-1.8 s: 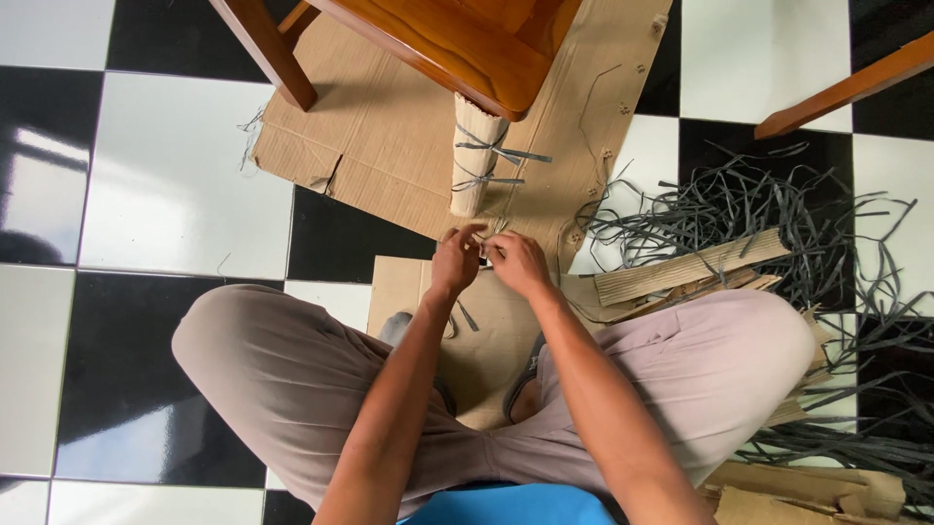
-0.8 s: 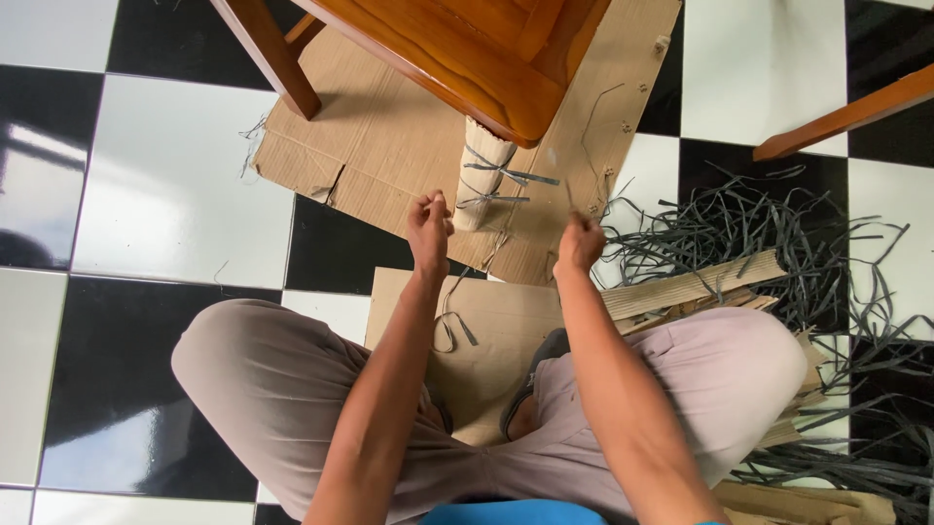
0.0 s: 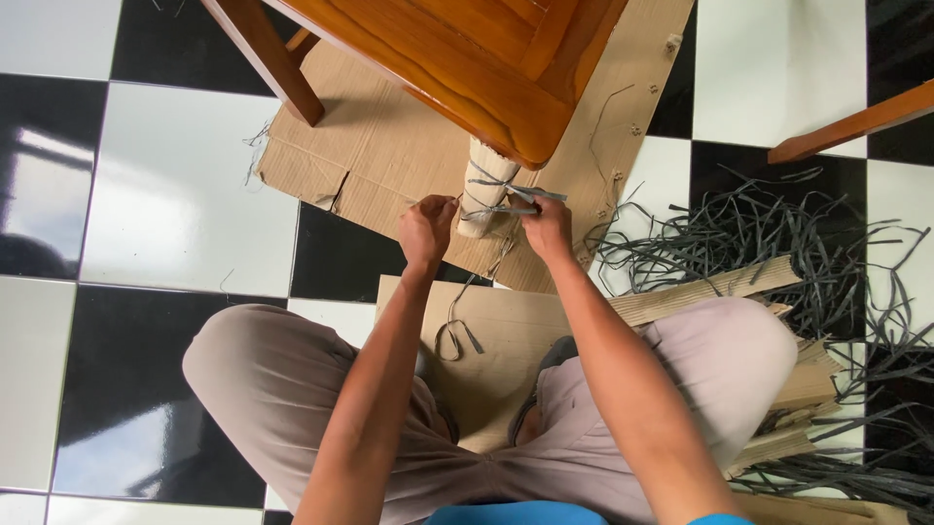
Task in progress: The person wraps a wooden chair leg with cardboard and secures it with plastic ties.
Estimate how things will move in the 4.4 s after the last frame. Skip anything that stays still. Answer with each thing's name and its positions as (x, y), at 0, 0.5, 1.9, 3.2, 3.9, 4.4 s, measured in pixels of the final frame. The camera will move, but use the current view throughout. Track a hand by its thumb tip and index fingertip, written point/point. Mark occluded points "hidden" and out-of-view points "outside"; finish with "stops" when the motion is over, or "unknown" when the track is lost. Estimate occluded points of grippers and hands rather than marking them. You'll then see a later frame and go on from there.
thin dark plastic tie: (489, 207) (496, 226) (489, 240) (474, 230) (477, 238) (479, 224)
left hand: (455, 205)/(454, 202) (460, 234)/(460, 237) (494, 239)/(490, 240) (450, 222)/(472, 230) (477, 246)/(469, 251) (458, 232)/(452, 242)
right hand: (513, 201)/(519, 211) (511, 235)/(511, 235) (490, 256)/(493, 247) (482, 237)/(485, 234) (491, 239)/(487, 232) (504, 225)/(502, 224)

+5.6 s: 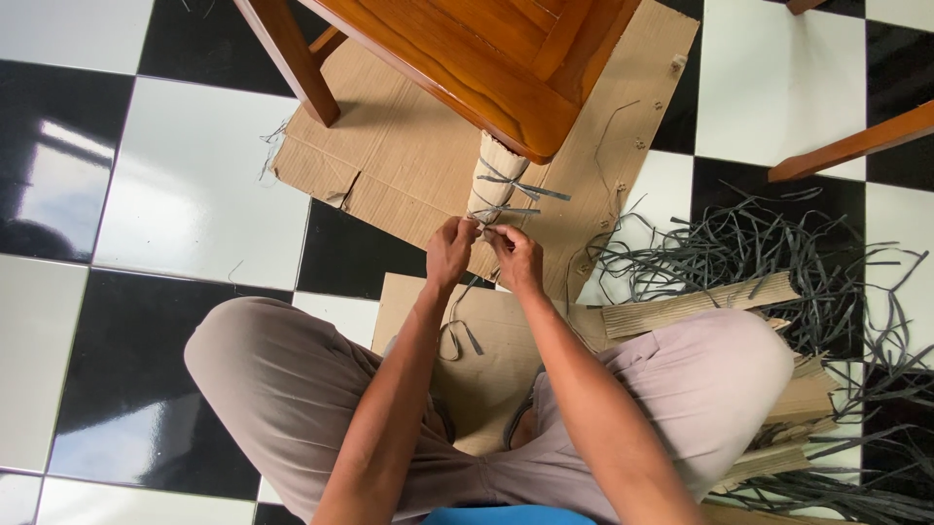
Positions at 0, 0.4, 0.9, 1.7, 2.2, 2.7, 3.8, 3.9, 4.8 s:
thin dark plastic tie: (454, 321) (454, 321) (454, 321) (454, 321) (454, 321) (454, 321) (454, 321) (454, 321) (475, 328)
left hand: (472, 221)/(478, 230) (479, 231)/(473, 236) (479, 228)/(477, 234) (477, 233)/(477, 229) (476, 223)/(474, 224) (469, 220)/(466, 220) (480, 254)/(474, 250) (471, 265)/(467, 260) (479, 298)/(480, 295)
right hand: (489, 236)/(486, 230) (485, 240)/(483, 237) (485, 233)/(488, 229) (485, 238)/(479, 230) (490, 232)/(491, 224) (491, 235)/(498, 231) (492, 306)/(492, 302) (488, 309)/(489, 304) (487, 325)/(487, 310)

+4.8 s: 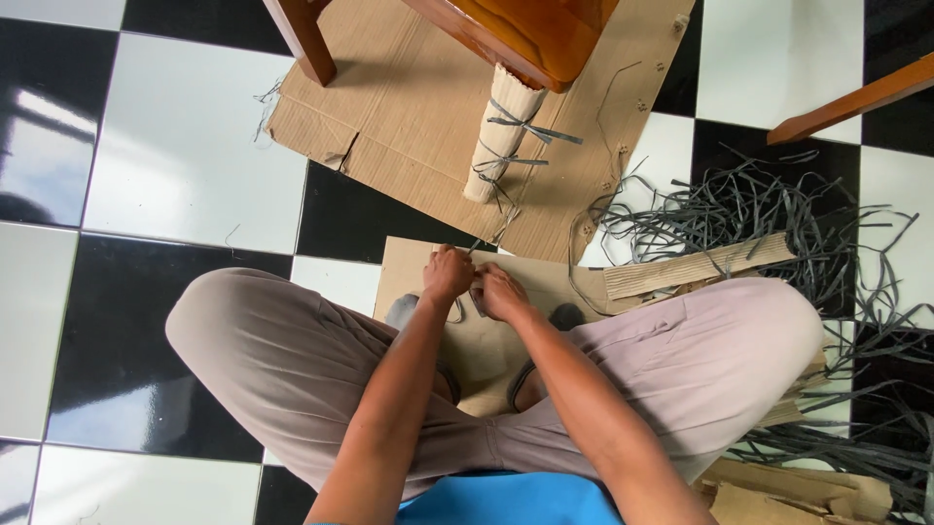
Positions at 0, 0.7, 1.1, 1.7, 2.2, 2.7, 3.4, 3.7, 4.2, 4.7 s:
thin dark plastic tie: (464, 292) (472, 287) (473, 283) (476, 282) (470, 273) (479, 241) (488, 230) (489, 207) (472, 180) (458, 172)
left hand: (468, 267)/(469, 264) (472, 273)/(470, 268) (474, 277)/(471, 271) (471, 282)/(471, 266) (467, 250)/(471, 243) (474, 225)/(465, 212) (448, 202)/(444, 198) (443, 174)/(441, 167) (433, 147)/(447, 154) (428, 175)/(424, 174)
right hand: (476, 293)/(477, 279) (479, 294)/(479, 287) (485, 295)/(484, 295) (487, 290)/(486, 286) (488, 267)/(483, 266) (474, 247)/(472, 248) (531, 230)/(528, 233) (522, 205)/(521, 208) (490, 186)/(494, 193) (477, 193)/(483, 201)

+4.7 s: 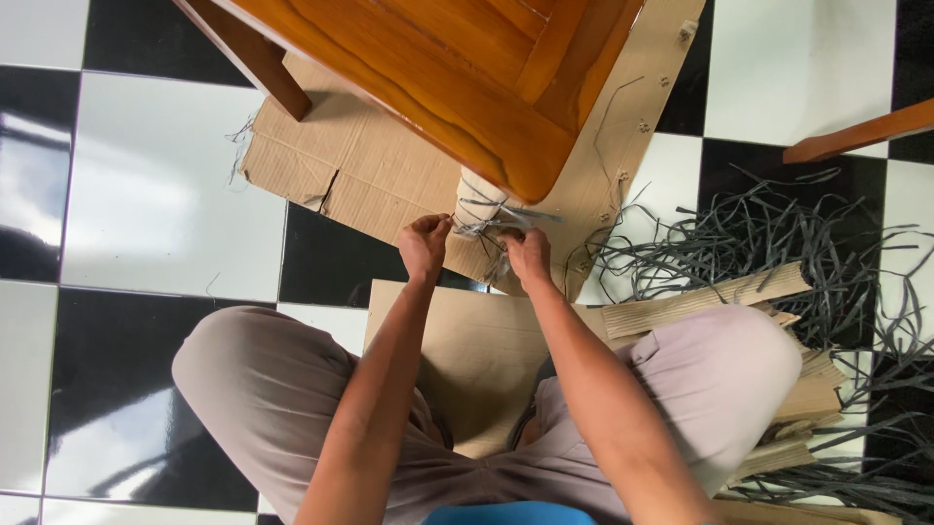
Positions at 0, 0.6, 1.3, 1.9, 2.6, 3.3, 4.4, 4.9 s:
thin dark plastic tie: (482, 232) (492, 248) (490, 262) (483, 260) (485, 250) (484, 258) (473, 247) (473, 250)
left hand: (451, 223)/(447, 220) (462, 263)/(460, 266) (496, 273)/(493, 272) (493, 268)/(491, 270) (484, 263)/(484, 265) (483, 277)/(481, 277) (474, 255)/(473, 251) (469, 266)/(469, 250)
right hand: (497, 233)/(503, 239) (500, 268)/(503, 262) (486, 295)/(486, 300) (483, 275)/(480, 265) (482, 253)/(481, 245) (494, 266)/(483, 255) (484, 257)/(480, 254) (476, 263)/(473, 258)

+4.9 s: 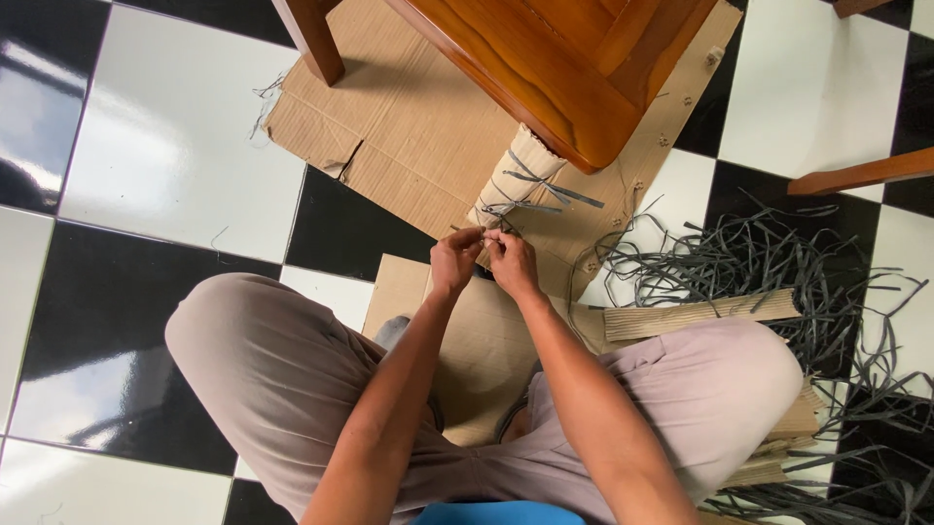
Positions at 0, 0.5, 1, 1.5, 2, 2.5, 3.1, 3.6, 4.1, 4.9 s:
left hand: (480, 246)/(481, 230) (471, 233)/(469, 229) (465, 226)/(462, 225) (470, 245)/(467, 247) (486, 255)/(483, 255) (486, 259)/(486, 255) (484, 265)/(484, 256) (482, 249)/(481, 249) (482, 237)/(483, 238) (483, 240)/(483, 241)
right hand: (488, 243)/(485, 238) (504, 233)/(508, 230) (513, 229)/(516, 233) (507, 242)/(508, 243) (485, 250)/(489, 253) (490, 243)/(492, 242) stops

